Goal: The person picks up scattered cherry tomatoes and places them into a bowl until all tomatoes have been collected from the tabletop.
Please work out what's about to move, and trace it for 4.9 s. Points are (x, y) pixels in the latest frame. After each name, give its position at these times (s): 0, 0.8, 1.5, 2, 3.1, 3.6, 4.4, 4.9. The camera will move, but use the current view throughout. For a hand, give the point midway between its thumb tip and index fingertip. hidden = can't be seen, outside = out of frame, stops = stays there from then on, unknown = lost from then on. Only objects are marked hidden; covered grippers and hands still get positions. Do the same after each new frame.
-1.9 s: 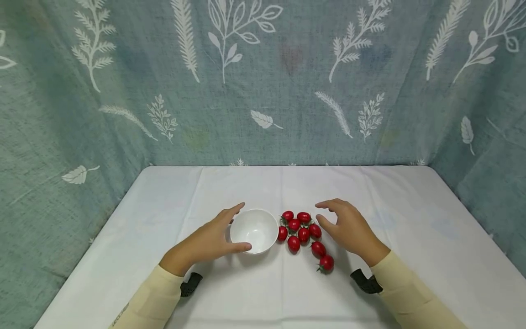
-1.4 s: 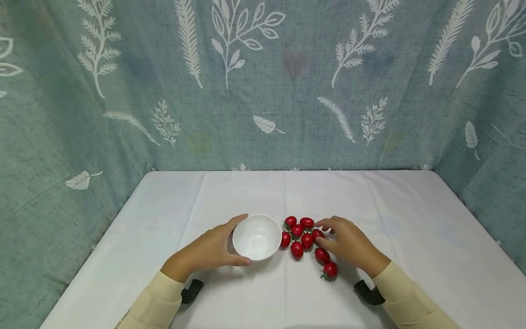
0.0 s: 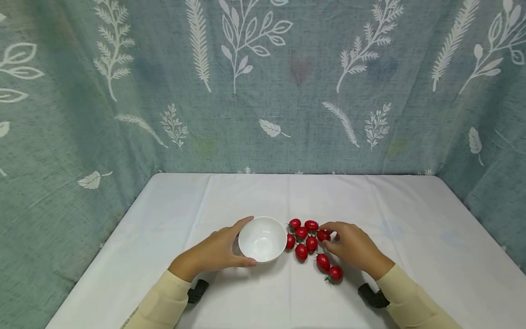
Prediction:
red cherry tomato: (323, 235) (321, 229) (294, 230) (277, 234) (267, 237) (267, 240) (266, 251) (266, 251)
right hand: (311, 236) (308, 231) (282, 232) (265, 234) (256, 238) (256, 239) (279, 228) (294, 221)

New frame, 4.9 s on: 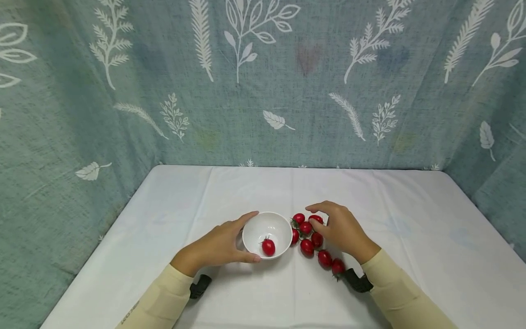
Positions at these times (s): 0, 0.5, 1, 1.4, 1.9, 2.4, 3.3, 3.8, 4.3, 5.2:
red cherry tomato: (316, 220) (316, 221) (317, 222) (317, 222) (314, 215) (296, 221) (273, 235) stops
right hand: (298, 216) (303, 220) (305, 222) (304, 223) (301, 217) (286, 223) (262, 235) (262, 237) (261, 240) (278, 227)

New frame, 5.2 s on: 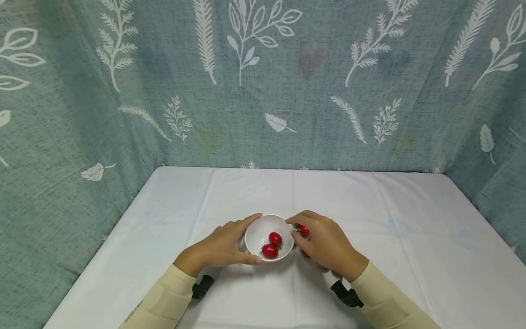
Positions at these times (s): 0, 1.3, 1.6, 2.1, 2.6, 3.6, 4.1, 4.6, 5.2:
red cherry tomato: hidden (319, 242) (319, 241) (320, 240) (319, 234) (308, 228) (300, 230) (289, 234) (282, 236)
right hand: (280, 228) (306, 242) (306, 242) (306, 241) (306, 236) (296, 230) (287, 231) (277, 235) (270, 235)

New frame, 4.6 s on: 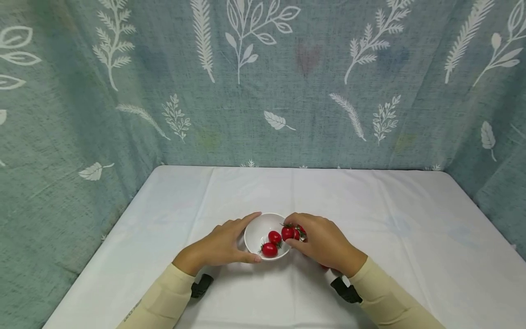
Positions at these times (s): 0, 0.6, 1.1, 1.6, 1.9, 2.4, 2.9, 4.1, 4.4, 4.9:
red cherry tomato: (288, 233) (280, 234) (275, 236) stops
right hand: (276, 233) (269, 234) (264, 235) (262, 238) (262, 237) (270, 230) (286, 223) (294, 229) stops

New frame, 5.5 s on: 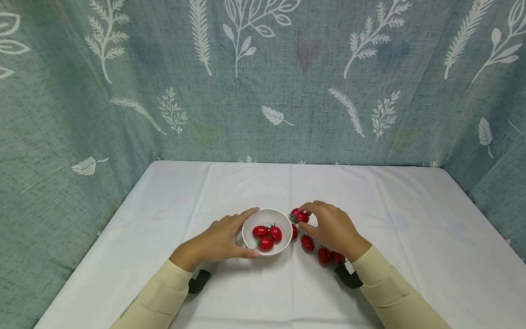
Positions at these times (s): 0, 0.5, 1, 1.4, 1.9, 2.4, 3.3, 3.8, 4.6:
red cherry tomato: (302, 218) (293, 217) (286, 224) (280, 231) (279, 233) (276, 235) (274, 235) (276, 240) (276, 240)
right hand: (289, 219) (281, 220) (274, 225) (269, 233) (266, 235) (263, 237) (262, 237) (270, 233) (293, 229)

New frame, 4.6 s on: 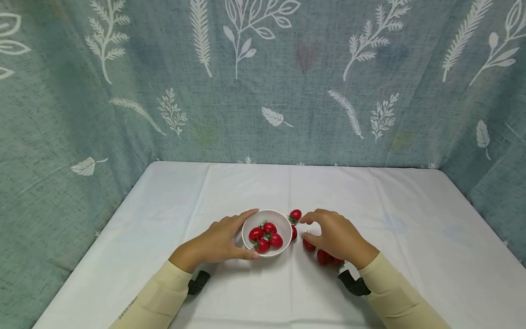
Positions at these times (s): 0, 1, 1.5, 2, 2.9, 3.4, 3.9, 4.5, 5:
red cherry tomato: (309, 244) (310, 240) (309, 236) (305, 232) (293, 222) (282, 231) stops
right hand: (292, 230) (296, 241) (295, 238) (291, 232) (280, 223) (271, 230) (266, 233) (266, 233) (273, 225)

